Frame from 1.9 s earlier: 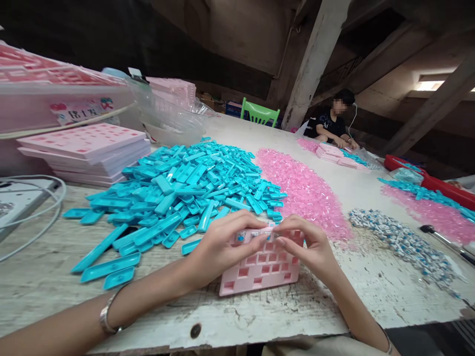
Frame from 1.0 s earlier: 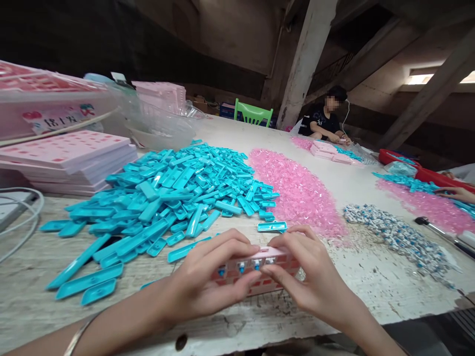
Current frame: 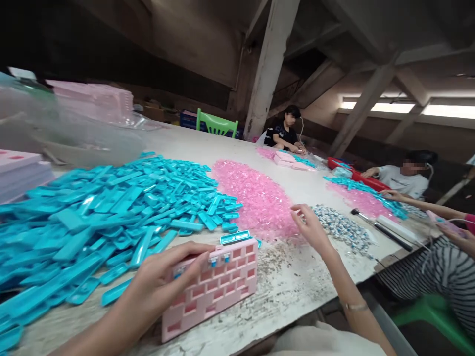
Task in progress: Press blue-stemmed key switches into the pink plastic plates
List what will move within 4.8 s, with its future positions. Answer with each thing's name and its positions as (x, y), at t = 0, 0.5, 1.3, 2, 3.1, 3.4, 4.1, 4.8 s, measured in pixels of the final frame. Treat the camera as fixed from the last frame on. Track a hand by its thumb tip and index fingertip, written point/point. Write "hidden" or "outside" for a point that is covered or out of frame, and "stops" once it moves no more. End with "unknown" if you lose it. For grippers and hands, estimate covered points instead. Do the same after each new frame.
pink plastic keyboard plate: (212, 285) (221, 296) (232, 311) (227, 316) (227, 313) (229, 312) (228, 315) (222, 331)
blue-stemmed key switch: hidden (305, 215) (233, 275) (241, 269) (241, 269) (240, 269) (247, 268) (244, 289)
right hand: (290, 212)/(289, 212) (298, 215)/(300, 214) (231, 275)/(233, 276) (243, 268)/(241, 272) (243, 270)/(250, 277) (243, 272)/(250, 275) (256, 259)/(257, 267) (247, 296)/(246, 295)

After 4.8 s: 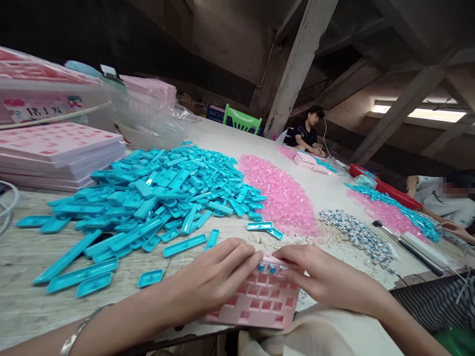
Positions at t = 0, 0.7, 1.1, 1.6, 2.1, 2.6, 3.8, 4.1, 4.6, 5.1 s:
pink plastic keyboard plate: (256, 295) (256, 294) (257, 288) (262, 248) (273, 278) (255, 285) (248, 298) (247, 298) (251, 298) (251, 299)
blue-stemmed key switch: (272, 268) (270, 269) (270, 269) (278, 250) (283, 241) (271, 255) (264, 263) stops
left hand: (241, 268)/(260, 258) (245, 274)/(261, 264) (245, 276)/(262, 265) (235, 253)/(254, 240) (244, 249)/(262, 241) (247, 260)/(253, 262) (242, 262)/(241, 273) stops
right hand: (276, 273)/(273, 274) (276, 269)/(277, 281) (275, 271)/(270, 271) (283, 249)/(274, 241) (294, 227)/(281, 231) (311, 218)/(307, 226) (276, 262)/(274, 259) (272, 262)/(272, 262) (271, 262)/(272, 264) (270, 261)/(276, 268)

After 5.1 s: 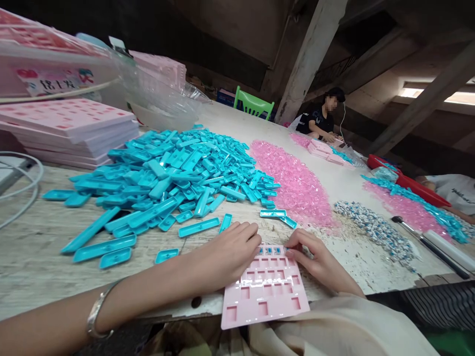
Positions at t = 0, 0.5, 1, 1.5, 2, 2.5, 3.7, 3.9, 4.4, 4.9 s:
pink plastic keyboard plate: (264, 285) (264, 284) (261, 287) (263, 280) (262, 264) (266, 262) (272, 273) (273, 272) (272, 273) (275, 249)
blue-stemmed key switch: (278, 250) (279, 250) (277, 251) (285, 245) (288, 240) (290, 239) (298, 258) (297, 257) (297, 259) (297, 254)
blue-stemmed key switch: (286, 250) (286, 250) (286, 251) (294, 245) (299, 241) (301, 239) (309, 259) (309, 259) (310, 259) (308, 256)
left hand: (253, 251)/(252, 258) (250, 252)/(252, 258) (250, 249)/(252, 258) (250, 241)/(259, 243) (261, 237)/(267, 232) (255, 237)/(271, 233) (257, 255)/(280, 247) (265, 262)/(277, 247) (264, 255)/(275, 246) (261, 247)/(275, 238)
right hand: (285, 249)/(290, 257) (284, 250)/(293, 260) (285, 252)/(292, 260) (298, 248)/(291, 249) (307, 247)/(297, 242) (307, 249)/(297, 237) (307, 260)/(297, 252) (305, 257)/(298, 258) (307, 262)/(296, 260) (304, 259)/(299, 250)

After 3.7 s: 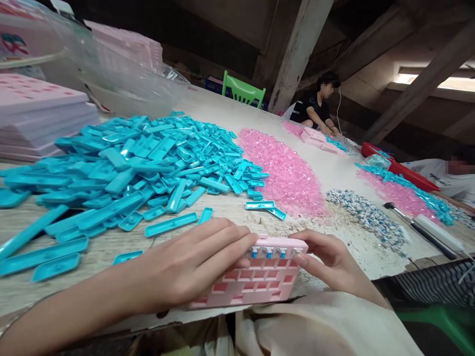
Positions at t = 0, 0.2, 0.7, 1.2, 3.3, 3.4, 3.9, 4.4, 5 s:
pink plastic keyboard plate: (250, 274) (251, 273) (251, 273) (256, 246) (263, 257) (262, 258) (261, 267) (261, 273) (245, 269)
blue-stemmed key switch: (282, 254) (281, 254) (281, 256) (281, 250) (277, 228) (276, 227) (272, 233) hidden hidden
blue-stemmed key switch: (295, 254) (295, 254) (296, 255) (294, 251) (287, 227) (287, 226) (281, 230) hidden hidden
blue-stemmed key switch: hidden hidden hidden hidden hidden hidden hidden (360, 210) (373, 214)
left hand: (231, 255)/(260, 243) (241, 263)/(257, 244) (241, 254)/(255, 243) (238, 245)/(255, 233) (240, 238)/(245, 222) (240, 240)/(246, 225) (238, 250)/(248, 247) (272, 259)/(279, 236) (255, 256)/(267, 232)
right hand: (292, 256)/(283, 246) (291, 253)/(283, 253) (292, 258)/(281, 256) (290, 255)/(285, 244) (343, 210)/(342, 206) (345, 211)/(349, 208) (349, 208)/(352, 208) (355, 206)/(354, 207) (377, 208)/(371, 212)

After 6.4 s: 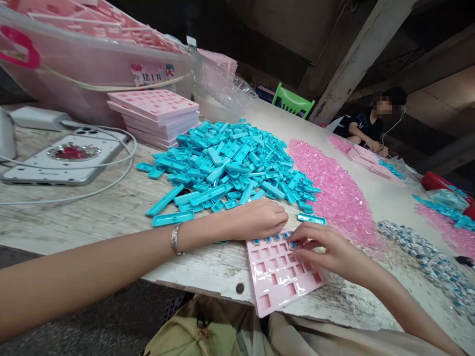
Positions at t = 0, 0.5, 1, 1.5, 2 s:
blue-stemmed key switch: (292, 245) (256, 251) stops
right hand: (291, 250)/(286, 250) (262, 256)/(261, 258) (268, 256)/(262, 265) (272, 259)/(266, 269) (268, 260)/(261, 268)

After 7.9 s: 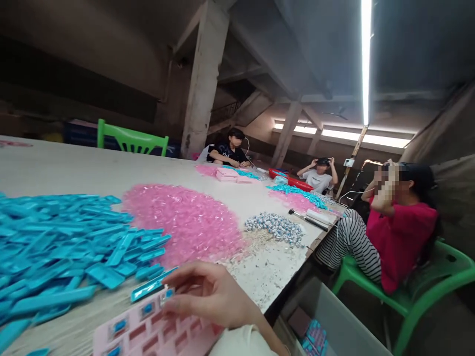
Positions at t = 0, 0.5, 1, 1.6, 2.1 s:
blue-stemmed key switch: hidden hidden (153, 318) (150, 327) (158, 322)
blue-stemmed key switch: (168, 295) (164, 300) (172, 302) (167, 314) (169, 312)
right hand: (151, 339)/(160, 287) (150, 344)/(154, 297) (168, 311)/(162, 302) (175, 317)/(159, 317) (179, 311)/(162, 309)

